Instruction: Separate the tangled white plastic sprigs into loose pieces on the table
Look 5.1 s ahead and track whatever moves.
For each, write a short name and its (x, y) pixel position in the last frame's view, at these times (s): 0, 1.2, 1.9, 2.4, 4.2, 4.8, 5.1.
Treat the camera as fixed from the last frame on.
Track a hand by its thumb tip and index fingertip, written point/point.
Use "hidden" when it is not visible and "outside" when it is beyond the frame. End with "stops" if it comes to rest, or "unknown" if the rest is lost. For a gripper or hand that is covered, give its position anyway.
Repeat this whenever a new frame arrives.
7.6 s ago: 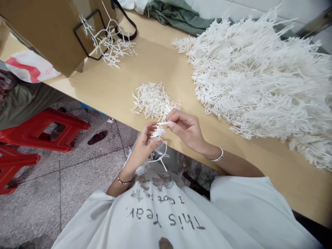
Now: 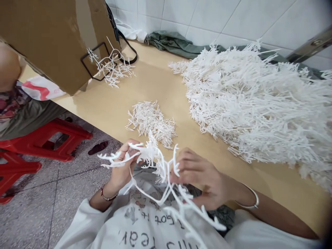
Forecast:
branched white plastic sprig: (158, 169) (155, 201) (114, 179) (135, 173) (131, 164) (138, 171) (141, 171)
right hand: (184, 197)/(171, 181) (171, 178)/(165, 186) (154, 182)/(152, 157) (156, 152)/(157, 157) (158, 143)/(164, 151) (157, 130)/(168, 131) (154, 140)/(160, 135)

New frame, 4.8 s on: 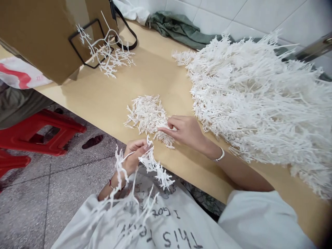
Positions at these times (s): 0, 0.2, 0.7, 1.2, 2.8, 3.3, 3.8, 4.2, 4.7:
branched white plastic sprig: (140, 176) (143, 177) (134, 170) (127, 170) (147, 177) (130, 175) (148, 169) (153, 163) (160, 170)
left hand: (149, 144)/(148, 155) (153, 145)/(147, 157) (157, 149)/(147, 161) (145, 140)/(143, 156) (153, 155)/(150, 160) (135, 150)/(133, 156) (146, 140)/(145, 149) (151, 137)/(149, 145) (161, 149)/(154, 157)
right hand: (160, 129)/(171, 130) (158, 142)/(164, 136) (164, 144)/(174, 157) (169, 135)/(176, 145) (157, 152)/(170, 161) (167, 138)/(178, 149) (162, 130)/(165, 123) (156, 137)/(164, 143) (162, 141)/(170, 153)

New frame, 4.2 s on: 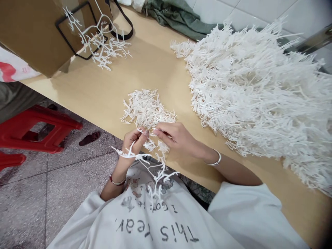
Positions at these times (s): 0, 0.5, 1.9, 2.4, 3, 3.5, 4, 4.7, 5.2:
branched white plastic sprig: (150, 159) (158, 166) (149, 159) (153, 170) (146, 175) (157, 191) (129, 183) (130, 198) (137, 188)
left hand: (149, 133)/(146, 141) (159, 145)/(152, 153) (150, 133)/(147, 147) (153, 168)/(150, 159) (139, 166)/(140, 175) (140, 174)/(142, 175) (119, 164)/(85, 161) (120, 159)/(102, 147) (115, 179)/(127, 166)
right hand: (154, 132)/(162, 139) (160, 136)/(168, 148) (160, 123)/(164, 124) (152, 162)/(163, 172) (159, 214)/(162, 181) (144, 188)/(159, 184) (152, 175)/(168, 190) (143, 171)/(160, 185) (130, 183)/(148, 182)

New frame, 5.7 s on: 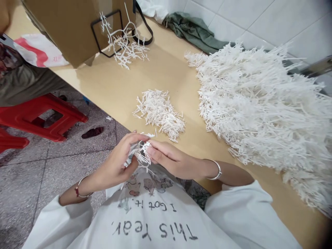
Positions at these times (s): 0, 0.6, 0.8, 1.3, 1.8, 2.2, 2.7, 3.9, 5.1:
branched white plastic sprig: (144, 154) (155, 160) (160, 162) (157, 169) (160, 152) (162, 149) (167, 146) (164, 147) (164, 162)
left hand: (136, 157)/(148, 138) (158, 144)/(158, 156) (158, 142)/(154, 157) (157, 136)/(153, 151) (158, 122)/(150, 137) (157, 123)/(156, 136) (162, 124)/(161, 135) (159, 129)/(157, 136) (160, 130)/(154, 142)
right hand: (147, 150)/(156, 161) (163, 138)/(169, 149) (168, 134)/(176, 146) (177, 130)/(188, 145) (169, 115)/(181, 126) (173, 112)/(171, 114) (167, 126)/(166, 126) (174, 119)/(175, 122) (180, 128)/(181, 140)

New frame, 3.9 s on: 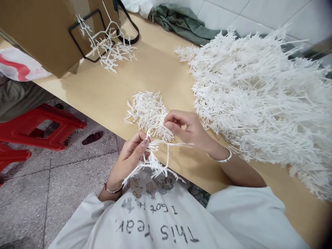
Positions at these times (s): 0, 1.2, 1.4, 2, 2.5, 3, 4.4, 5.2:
branched white plastic sprig: (155, 159) (154, 177) (158, 166) (164, 162) (158, 169) (159, 164) (160, 173) (159, 171)
left hand: (147, 140)/(146, 146) (147, 142)/(144, 153) (147, 139)/(146, 152) (152, 135)/(151, 144) (152, 139)/(150, 150) (146, 136)/(145, 147) (140, 164)/(147, 166) (150, 154)/(156, 149)
right hand: (162, 128)/(165, 129) (168, 139)/(172, 149) (163, 124)/(165, 127) (156, 146)/(157, 143) (171, 151)/(175, 158) (161, 129)/(165, 132) (152, 182)/(164, 174) (158, 160)/(163, 174)

